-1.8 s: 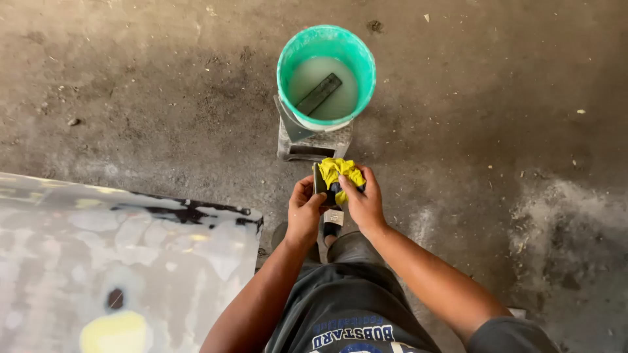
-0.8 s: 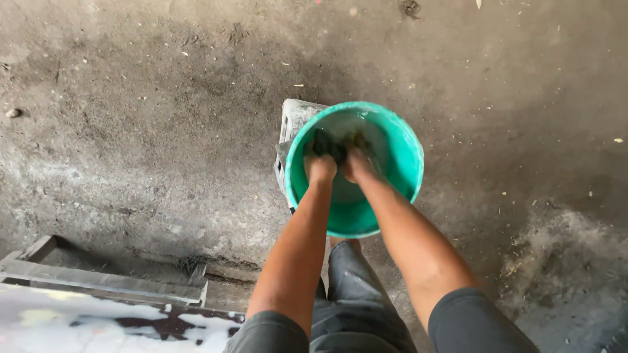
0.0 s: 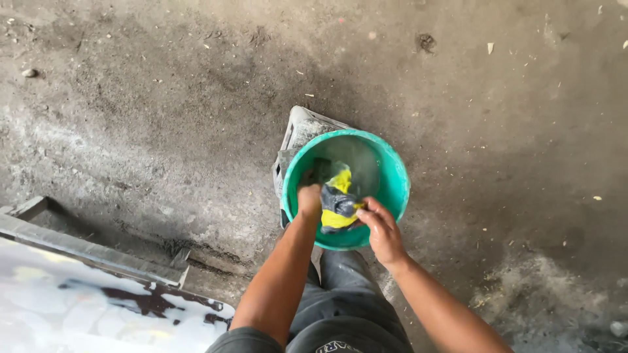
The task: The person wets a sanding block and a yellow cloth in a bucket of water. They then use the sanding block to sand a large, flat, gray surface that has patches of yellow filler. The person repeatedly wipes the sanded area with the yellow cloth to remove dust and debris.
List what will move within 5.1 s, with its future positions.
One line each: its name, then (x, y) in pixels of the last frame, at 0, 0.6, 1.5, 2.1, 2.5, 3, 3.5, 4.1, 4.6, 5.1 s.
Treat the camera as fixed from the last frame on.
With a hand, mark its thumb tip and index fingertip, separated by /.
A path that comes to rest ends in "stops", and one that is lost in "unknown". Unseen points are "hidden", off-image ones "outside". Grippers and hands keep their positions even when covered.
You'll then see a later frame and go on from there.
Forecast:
small dark sanding block: (317, 165) (315, 178) hidden hidden hidden (298, 188) (191, 243) (190, 314) outside outside
yellow and gray cloth: (339, 202) (343, 159) (381, 149) (399, 161) (346, 151) (278, 168) (169, 236) (173, 317) (190, 339) outside
left hand: (322, 185)/(320, 177) (318, 187)/(309, 176) (388, 159)/(387, 149) (378, 165)/(375, 151) (351, 164)/(347, 149) (291, 177)/(287, 164) (196, 241)/(183, 231) (197, 313)/(188, 310) outside outside
right hand: (356, 211)/(348, 208) (340, 167)/(349, 155) (390, 140)/(392, 134) (421, 136)/(412, 134) (351, 140)/(353, 127) (277, 177)/(288, 145) (174, 235)/(167, 219) (169, 314)/(165, 312) (202, 344)/(178, 330) outside

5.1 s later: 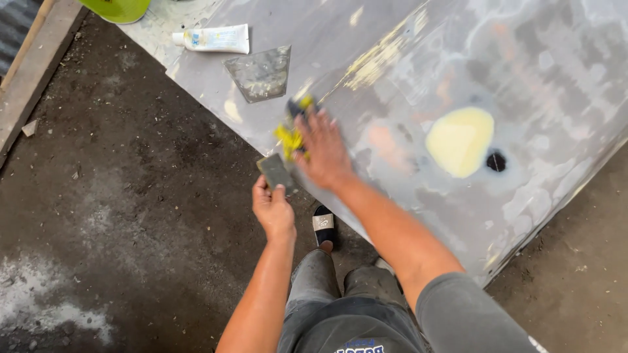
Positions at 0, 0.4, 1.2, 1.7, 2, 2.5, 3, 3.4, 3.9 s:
small dark sanding block: (276, 174) (255, 161) (238, 149) (260, 127) (300, 98) (323, 126) (327, 125) (322, 125) (321, 127)
yellow and gray cloth: (297, 127) (380, 75) (381, 103) (440, 93) stops
left hand: (281, 185)/(271, 171) (259, 173)/(248, 161) (243, 160)/(228, 145) (262, 138)/(253, 118) (286, 120)/(293, 93) (307, 146)/(326, 126) (329, 149)/(333, 123) (326, 141)/(326, 121) (326, 129)/(316, 116)
right hand: (294, 154)/(299, 115) (367, 92)/(390, 61) (373, 124)/(383, 90) (291, 137)/(319, 99) (288, 166)/(305, 128) (371, 131)/(390, 102) (369, 135)/(389, 106) stops

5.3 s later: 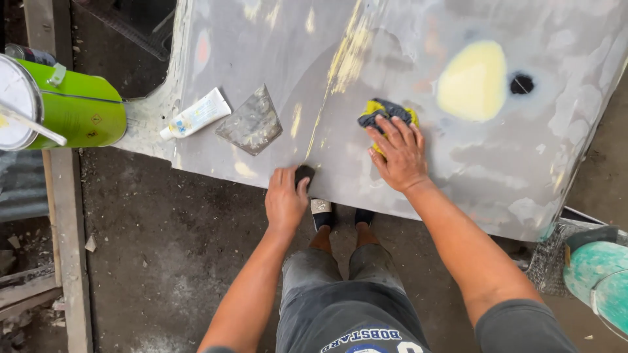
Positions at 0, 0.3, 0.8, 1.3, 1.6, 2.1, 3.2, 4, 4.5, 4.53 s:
small dark sanding block: (302, 177) (315, 126) (314, 131) (313, 127) (304, 164) (298, 173) (298, 188) (322, 133) (322, 129) (324, 127)
left hand: (307, 179)/(297, 167) (319, 132)/(308, 119) (318, 135)/(305, 122) (317, 131)/(305, 119) (308, 167)/(297, 156) (303, 175)/(291, 165) (303, 187)/(293, 175) (322, 140)/(315, 127) stops

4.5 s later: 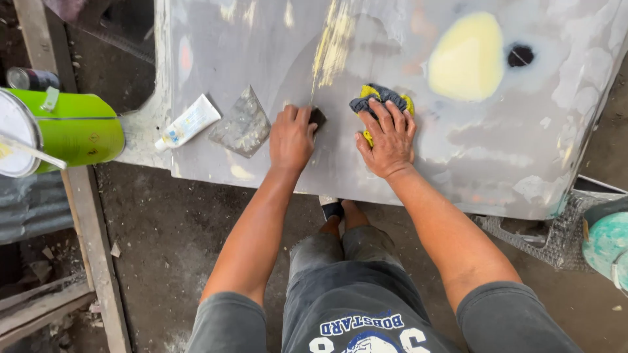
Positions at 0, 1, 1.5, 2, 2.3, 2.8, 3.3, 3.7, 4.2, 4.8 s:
small dark sanding block: (314, 121) (310, 127) (312, 117) (312, 114) (313, 97) (315, 82) (314, 81) (323, 54) (320, 58) (315, 82)
yellow and gray cloth: (381, 105) (379, 105) (364, 83) stops
left hand: (311, 133)/(305, 121) (310, 131)/(305, 117) (312, 122)/(307, 107) (312, 120)/(305, 106) (314, 101)/(307, 84) (317, 86)/(310, 72) (316, 84)/(309, 70) (322, 64)/(315, 50) (321, 68)/(313, 55) (318, 85)/(308, 75)
right hand: (357, 138)/(359, 116) (358, 136)/(360, 114) (346, 116)/(345, 91) stops

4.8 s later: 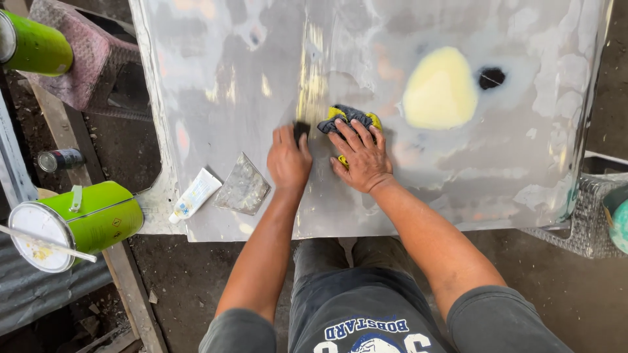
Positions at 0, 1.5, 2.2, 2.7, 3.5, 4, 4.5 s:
small dark sanding block: (300, 132) (303, 174) (301, 155) (302, 182) (301, 145) (297, 199) (302, 204)
yellow and gray cloth: (348, 123) (345, 121) (334, 131) (339, 127) (341, 125) (323, 111) (329, 134)
left hand: (303, 135)/(293, 128) (304, 179)/(295, 168) (304, 160)/(295, 150) (304, 188)/(296, 178) (304, 154)/(296, 144) (299, 203)/(289, 192) (304, 208)/(295, 199)
right hand: (334, 161)/(331, 133) (333, 160)/(328, 133) (331, 165)/(321, 146) (332, 162)/(326, 138) (333, 159)/(328, 135) (319, 139)/(312, 117) (325, 162)/(317, 144)

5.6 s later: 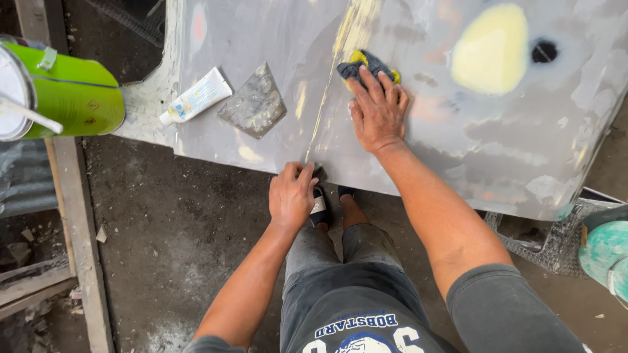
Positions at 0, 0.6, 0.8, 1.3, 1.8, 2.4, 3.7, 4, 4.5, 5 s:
small dark sanding block: (316, 175) (311, 162) (323, 119) (328, 111) (323, 131) (329, 111) (266, 223) (267, 226) (275, 227) (276, 193)
yellow and gray cloth: (368, 72) (368, 71) (367, 70) (367, 70) (367, 72) (367, 70) (394, 137) (399, 158) stops
left hand: (315, 180)/(311, 165) (310, 167)/(304, 151) (324, 128)/(317, 110) (328, 120)/(321, 103) (325, 138)/(318, 122) (330, 123)/(324, 109) (270, 221)/(262, 210) (271, 224)/(264, 213) (280, 225)/(273, 215) (282, 194)/(267, 184)
right hand: (352, 104)/(350, 83) (353, 103)/(351, 81) (353, 104)/(351, 82) (354, 105)/(351, 83) (355, 105)/(352, 83) (353, 105)/(351, 82) (374, 169)/(381, 144) (301, 218)/(309, 177) (308, 218)/(299, 186) (327, 200)/(319, 170)

